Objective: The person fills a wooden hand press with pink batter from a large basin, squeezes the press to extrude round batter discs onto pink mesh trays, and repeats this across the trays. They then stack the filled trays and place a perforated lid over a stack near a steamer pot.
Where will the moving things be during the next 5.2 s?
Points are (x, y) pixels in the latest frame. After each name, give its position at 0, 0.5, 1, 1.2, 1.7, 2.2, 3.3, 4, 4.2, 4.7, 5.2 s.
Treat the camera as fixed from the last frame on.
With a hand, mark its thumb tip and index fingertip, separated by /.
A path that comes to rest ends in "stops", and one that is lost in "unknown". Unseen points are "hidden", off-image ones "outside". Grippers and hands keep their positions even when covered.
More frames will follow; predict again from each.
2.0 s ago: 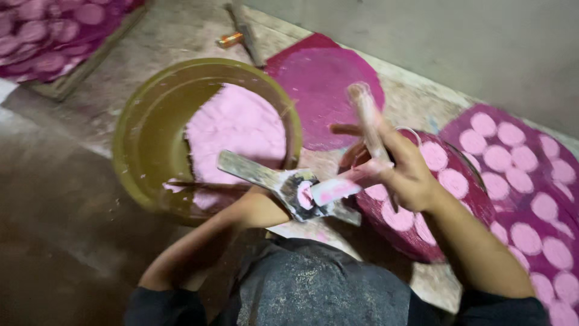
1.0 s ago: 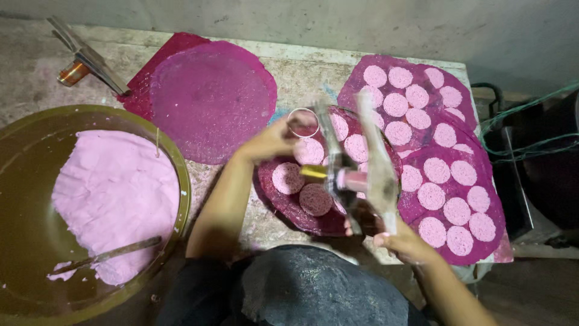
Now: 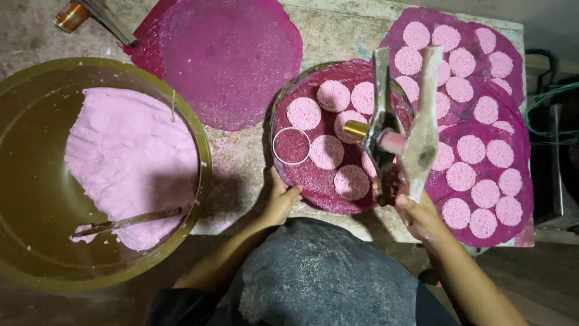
wooden hand press with brass nozzle: (396, 140) (457, 175) (475, 161) (480, 165) (316, 170) (294, 134) (288, 132) (287, 119) (327, 117) (420, 148) (223, 43)
white ring mold: (291, 146) (250, 106) (265, 132) (282, 142) (281, 145) (279, 150) (279, 150) (279, 150) (279, 150) (283, 149) (247, 200)
dark red mesh sheet with batter discs: (337, 138) (312, 88) (326, 116) (332, 126) (326, 125) stops
round woven tray lined with purple mesh: (337, 136) (309, 86) (325, 114) (331, 124) stops
left hand: (300, 185)/(280, 163) (269, 155)/(240, 125) (280, 175)/(256, 146) (294, 181)/(282, 157) (222, 107)/(273, 81) (211, 97)/(217, 87) (217, 91)/(226, 89) (204, 71)/(231, 62) (279, 132)/(248, 107) (299, 166)/(266, 128) (257, 217)/(229, 180)
right hand: (401, 199)/(387, 165) (415, 203)/(411, 195) (423, 172)/(435, 163) (424, 185)/(455, 169) (368, 182)/(340, 188) (332, 135)/(338, 166) (319, 139)/(333, 168) (315, 139)/(311, 130) (366, 158)/(340, 140) (434, 190)/(402, 162) (228, 78)/(253, 68)

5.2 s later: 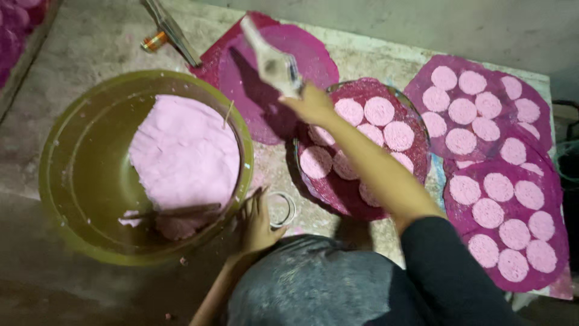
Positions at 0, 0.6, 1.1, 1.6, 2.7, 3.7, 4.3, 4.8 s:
wooden hand press with brass nozzle: (279, 71) (254, 85) stops
white ring mold: (280, 208) (276, 207) (276, 207) (276, 207) (276, 207) (276, 207) (276, 207) (329, 218)
dark red mesh sheet with batter discs: (364, 145) (364, 145) (359, 149) (357, 150) (478, 201) (471, 197) stops
olive basin of pink batter: (147, 167) (147, 167) (147, 167) (147, 167) (147, 167) (147, 167) (174, 174) (209, 190)
left hand: (286, 227)/(266, 187) (285, 188)/(283, 167) (301, 132)/(296, 122) (299, 130)/(294, 124) (448, 152)/(447, 148) (251, 231)/(221, 218) (257, 190)/(257, 178) (294, 204)/(291, 190)
right hand: (279, 99)/(299, 93) (353, 108)/(353, 92) (413, 159)/(422, 152) (415, 153)/(422, 147) (556, 225)/(560, 215) (344, 212)/(334, 207) (294, 229)/(287, 217) (339, 240)/(339, 233)

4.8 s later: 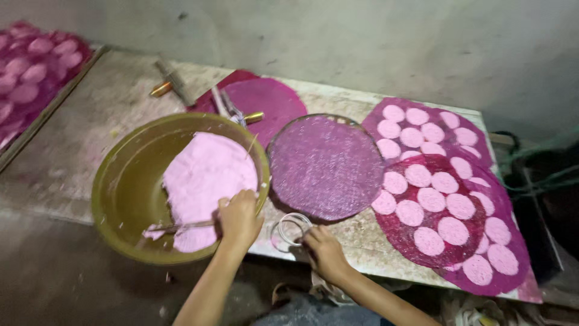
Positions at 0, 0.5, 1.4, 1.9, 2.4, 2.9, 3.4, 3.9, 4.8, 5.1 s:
white ring mold: (295, 228) (333, 181) (333, 181) (333, 181) (333, 181) (333, 181) (333, 181) (333, 181) (333, 181) hidden
olive basin of pink batter: (181, 187) (206, 180) stops
left hand: (260, 211)/(257, 196) (349, 256)/(343, 254) (408, 242)/(385, 236) unknown
right hand: (305, 249)/(304, 241) (382, 236)/(384, 226) outside outside outside outside outside outside outside outside

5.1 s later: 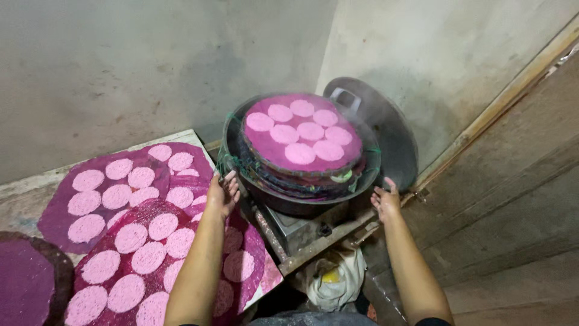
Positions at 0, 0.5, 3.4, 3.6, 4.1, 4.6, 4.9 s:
stack of steamer trays with green cords: (301, 152) (301, 152) outside outside outside hidden hidden
magenta mesh sheet with batter discs: (301, 131) (301, 131) outside outside hidden hidden hidden
round woven bamboo lattice tray: (301, 136) (301, 136) outside outside hidden hidden hidden
left hand: (219, 165)/(239, 163) (207, 128)/(224, 128) unknown

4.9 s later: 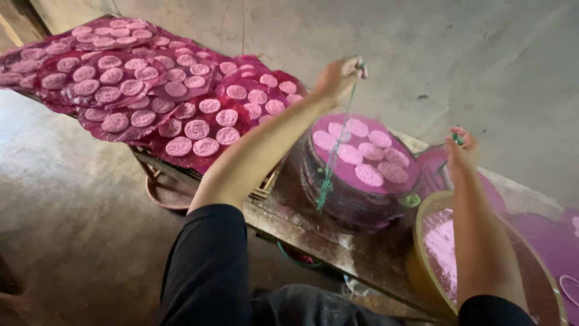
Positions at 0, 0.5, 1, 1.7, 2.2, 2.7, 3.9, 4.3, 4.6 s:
stack of steamer trays with green cords: (360, 174) (338, 174) stops
magenta mesh sheet with batter discs: (364, 152) (350, 158) (350, 158) (350, 158) (350, 158) (350, 158) (340, 133) (259, 99) (259, 99)
round woven bamboo lattice tray: (364, 157) (341, 159) stops
small green spacer cup: (410, 200) hidden hidden hidden hidden hidden hidden (381, 197) (381, 197)
left hand: (373, 60)/(377, 64) (251, 176)/(250, 157) (260, 245)/(262, 227) (171, 164)/(183, 153) (174, 149)/(188, 144) (242, 142)/(255, 140) (334, 70)/(341, 66) (224, 46)/(222, 45) (166, 128)/(169, 123)
right hand: (440, 123)/(446, 109) (434, 171)/(460, 162) (372, 316)/(384, 312) (212, 164)/(214, 150) (223, 185)/(229, 175) (328, 219)/(333, 215) (387, 135)/(397, 139) (290, 141)/(301, 136) (285, 212)/(295, 210)

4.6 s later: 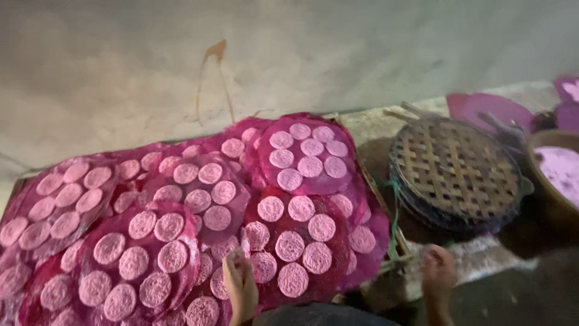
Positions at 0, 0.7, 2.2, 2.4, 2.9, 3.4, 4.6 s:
round woven bamboo lattice tray: (455, 169) (463, 170) (578, 159) stops
small green spacer cup: (525, 187) hidden (446, 194) (419, 197) (419, 125) (429, 165) (421, 251)
small blue spacer cup: hidden hidden (421, 201) (421, 201) (417, 128) (425, 168) hidden
small reddish spacer cup: hidden hidden (426, 128) (426, 128) (417, 144) (408, 160) hidden
left hand: (248, 256)/(242, 247) (298, 272)/(293, 259) (316, 246)/(313, 235) (313, 237)/(313, 228) (291, 235)/(289, 228) (344, 219)/(348, 213) (400, 164)/(401, 157)
right hand: (428, 248)/(432, 240) (484, 200)/(481, 203) (438, 209)/(441, 183) (407, 204)/(411, 182) (407, 128)/(427, 110) (410, 172)/(433, 156) (505, 206)/(522, 198)

